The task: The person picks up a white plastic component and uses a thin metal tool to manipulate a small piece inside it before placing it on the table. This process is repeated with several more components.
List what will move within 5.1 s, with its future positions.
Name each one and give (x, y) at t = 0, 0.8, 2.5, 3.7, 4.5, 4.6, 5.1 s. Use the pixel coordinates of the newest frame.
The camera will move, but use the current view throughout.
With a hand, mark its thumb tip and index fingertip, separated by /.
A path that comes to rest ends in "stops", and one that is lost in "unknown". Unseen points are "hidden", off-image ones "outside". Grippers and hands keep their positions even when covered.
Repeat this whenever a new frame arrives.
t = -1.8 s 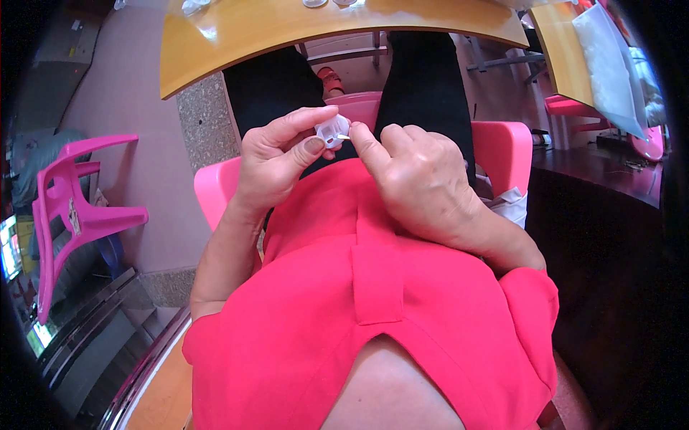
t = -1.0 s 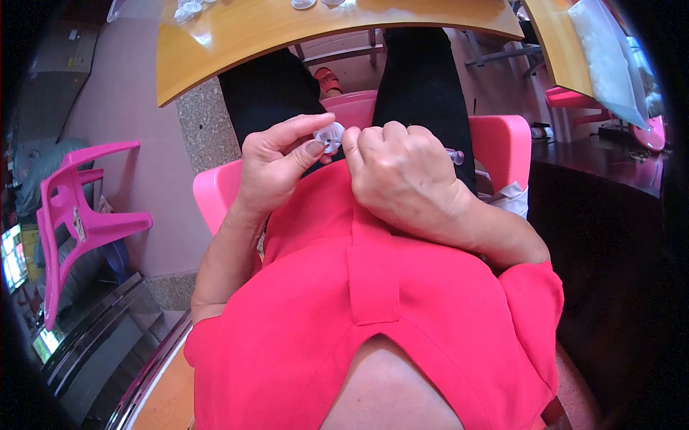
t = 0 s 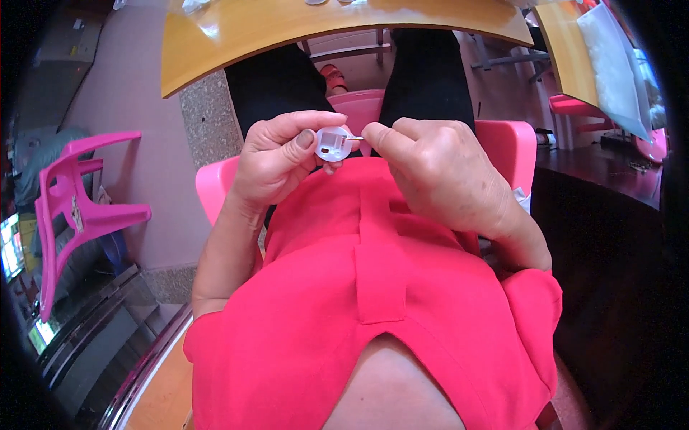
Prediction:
thin metal tool: (355, 138) (369, 117) (337, 125) (348, 121) (337, 134) (336, 134) (341, 128)
white plastic component: (315, 1) (315, 1) (325, 137) (312, 123) (316, 127) stops
right hand: (399, 162)/(386, 142) (412, 135)/(405, 124) (360, 145)/(348, 126) (380, 147)/(354, 120) (373, 151)/(339, 123) (371, 151)/(336, 121) (367, 150)/(345, 132)

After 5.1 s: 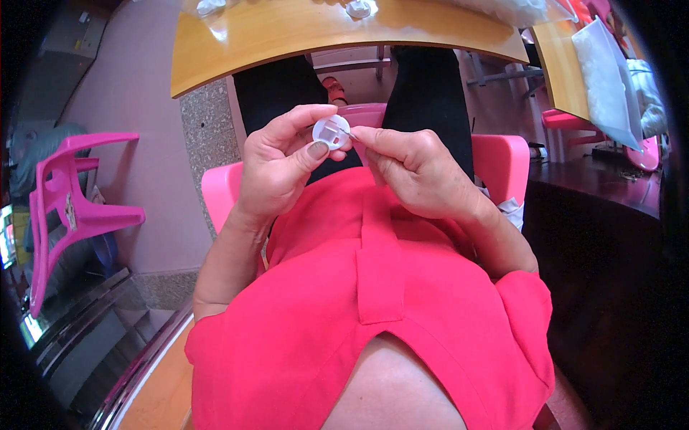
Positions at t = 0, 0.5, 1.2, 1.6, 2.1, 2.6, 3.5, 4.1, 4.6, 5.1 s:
thin metal tool: (351, 137) (351, 130) (351, 136) (360, 145) (354, 138) (365, 155) (347, 137) (345, 142) (355, 160) (366, 145)
white plastic component: (331, 132) (334, 129) (341, 137) (349, 147) (345, 140) (354, 157) (330, 127) (335, 133) (351, 156) (349, 144)
left hand: (326, 148)/(333, 112) (327, 143)/(333, 107) (339, 150)/(342, 118) (342, 158)/(350, 126) (338, 155)/(343, 121) (347, 168)/(357, 136) (330, 145)/(328, 105) (339, 149)/(337, 115) (347, 160)/(362, 139) (346, 159)/(350, 127)
right hand: (374, 157)/(355, 140) (384, 154)/(362, 121) (380, 162)/(368, 137) (397, 173)/(380, 151) (385, 167)/(380, 146) (400, 171)/(389, 158) (357, 153)/(345, 159) (371, 167)/(365, 149) (383, 175)/(385, 159) (403, 171)/(390, 150)

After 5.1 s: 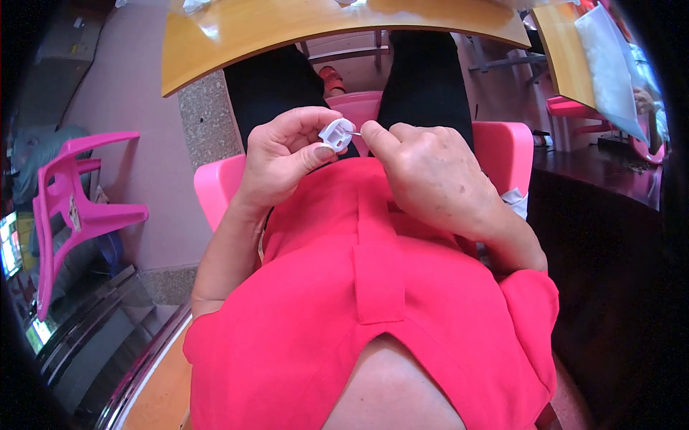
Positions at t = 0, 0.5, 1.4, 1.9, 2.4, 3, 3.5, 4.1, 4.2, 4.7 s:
thin metal tool: (355, 134) (351, 144) (369, 107) (366, 110) (367, 110) (366, 69) (342, 121) (345, 130) (346, 130) (350, 115)
white plastic component: (346, 1) (346, 1) (346, 1) (346, 1) outside (346, 99) (326, 120) (329, 125) (329, 125) (331, 118)
left hand: (334, 150)/(338, 116) (330, 149)/(342, 119) (312, 135)/(333, 108) unknown
right hand: (395, 161)/(381, 138) (386, 164)/(383, 146) (407, 129)/(388, 110) (407, 134)/(397, 116) (408, 138)/(401, 124) (371, 96)/(363, 87) (381, 149)/(351, 113) (381, 151)/(346, 118) (376, 148)/(345, 118) (382, 141)/(359, 113)

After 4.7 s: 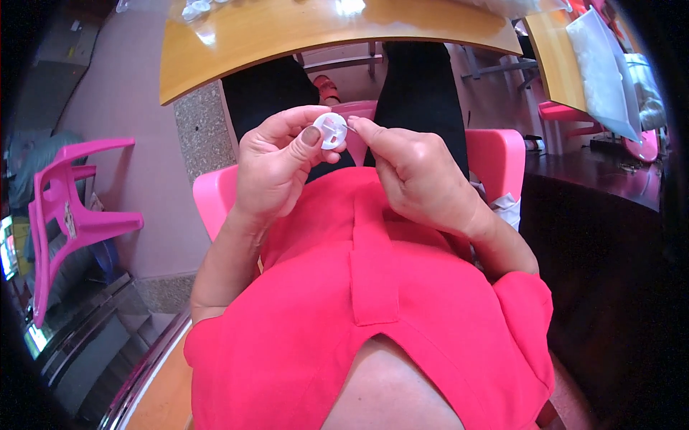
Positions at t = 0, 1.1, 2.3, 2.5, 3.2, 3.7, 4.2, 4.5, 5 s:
thin metal tool: (348, 127) (344, 137) (347, 141) (349, 143) (353, 146) (346, 139) (344, 129) (342, 129) (341, 139)
white plastic component: (329, 130) (335, 139) (341, 142) (340, 143) (343, 147) (336, 141) (325, 123) (327, 123) (332, 128)
left hand: (312, 131)/(327, 110) (326, 143)/(334, 121) (324, 139)/(340, 121) (327, 145)/(339, 124) (333, 149)/(344, 129) (323, 146)/(334, 120) (319, 134)/(321, 103) (321, 133)/(323, 107) (326, 139)/(327, 109)
right hand: (379, 152)/(357, 125) (381, 164)/(361, 130) (388, 172)/(378, 149) (379, 170)/(376, 147) (392, 170)/(378, 157) (386, 165)/(371, 149) (358, 145)/(348, 156) (359, 148)/(348, 157) (360, 153)/(350, 149)

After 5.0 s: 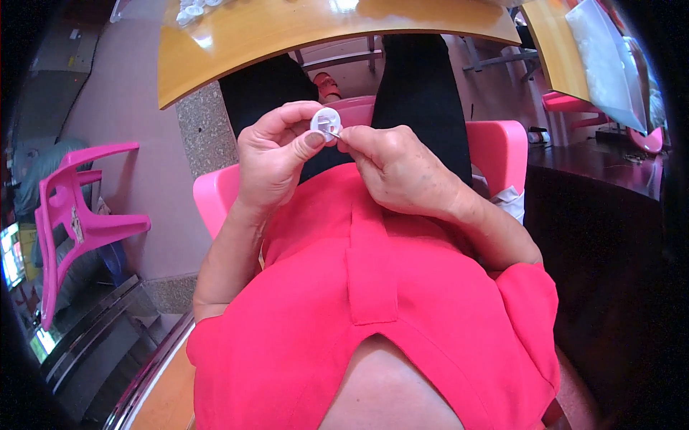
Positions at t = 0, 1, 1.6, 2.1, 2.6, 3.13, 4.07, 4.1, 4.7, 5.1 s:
thin metal tool: (336, 135) (338, 140) (349, 129) (340, 142) (339, 144) (338, 142) (336, 138) (336, 138) (337, 143) (343, 124)
white plastic component: (325, 125) (330, 134) (324, 127) (331, 134) (334, 136) (342, 144) (324, 130) (324, 130) (333, 137) (300, 101)
left hand: (320, 136)/(321, 107) (333, 144)/(332, 125) (309, 128)/(326, 109) (317, 133)/(333, 115) (327, 138)/(337, 119) (341, 142)/(347, 132) (301, 117)/(323, 110) (302, 117)/(324, 110) (326, 128)/(335, 123) (282, 91)/(289, 87)
right hand: (355, 149)/(346, 145) (370, 159)/(364, 154) (380, 156)/(379, 143) (379, 164)/(363, 138) (374, 167)/(364, 142) (372, 171)/(366, 149) (377, 157)/(361, 133) (375, 157)/(363, 135) (371, 159)/(369, 145) (381, 144)/(377, 130)

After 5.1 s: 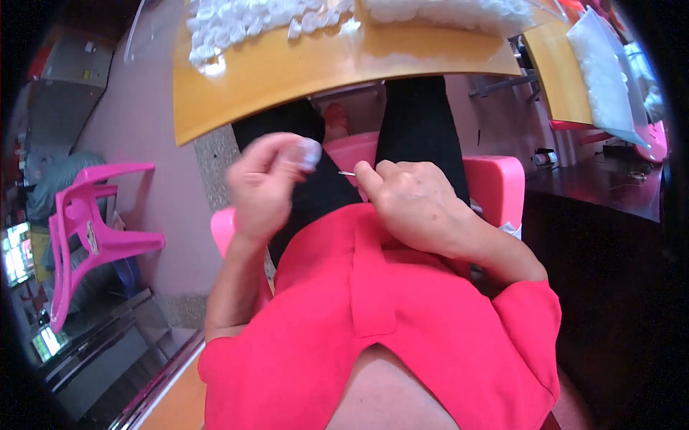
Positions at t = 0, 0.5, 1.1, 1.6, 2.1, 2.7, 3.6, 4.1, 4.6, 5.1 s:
thin metal tool: (348, 173) (368, 163) (360, 167) (360, 143) (348, 161) (338, 185) (340, 196) (339, 182) stops
white plastic component: (294, 29) (294, 29) (290, 27) (345, 169) (333, 195) (322, 193) (321, 195) (324, 188) stops
left hand: (291, 145)/(298, 139) outside (294, 34)/(287, 37) (352, 187)/(347, 178) (335, 218)/(327, 178) (325, 210)/(319, 179) (322, 210)/(318, 182) (327, 205)/(321, 172) (323, 205)/(316, 168) (328, 205)/(323, 172)
right hand: (382, 191)/(378, 178) (398, 184)/(390, 169) (392, 185)/(385, 174) (365, 162)/(351, 166) (346, 188)/(335, 180) (369, 216)/(349, 187) (366, 210)/(335, 189) (366, 203)/(342, 184) (380, 205)/(353, 178) (378, 204)/(353, 181)

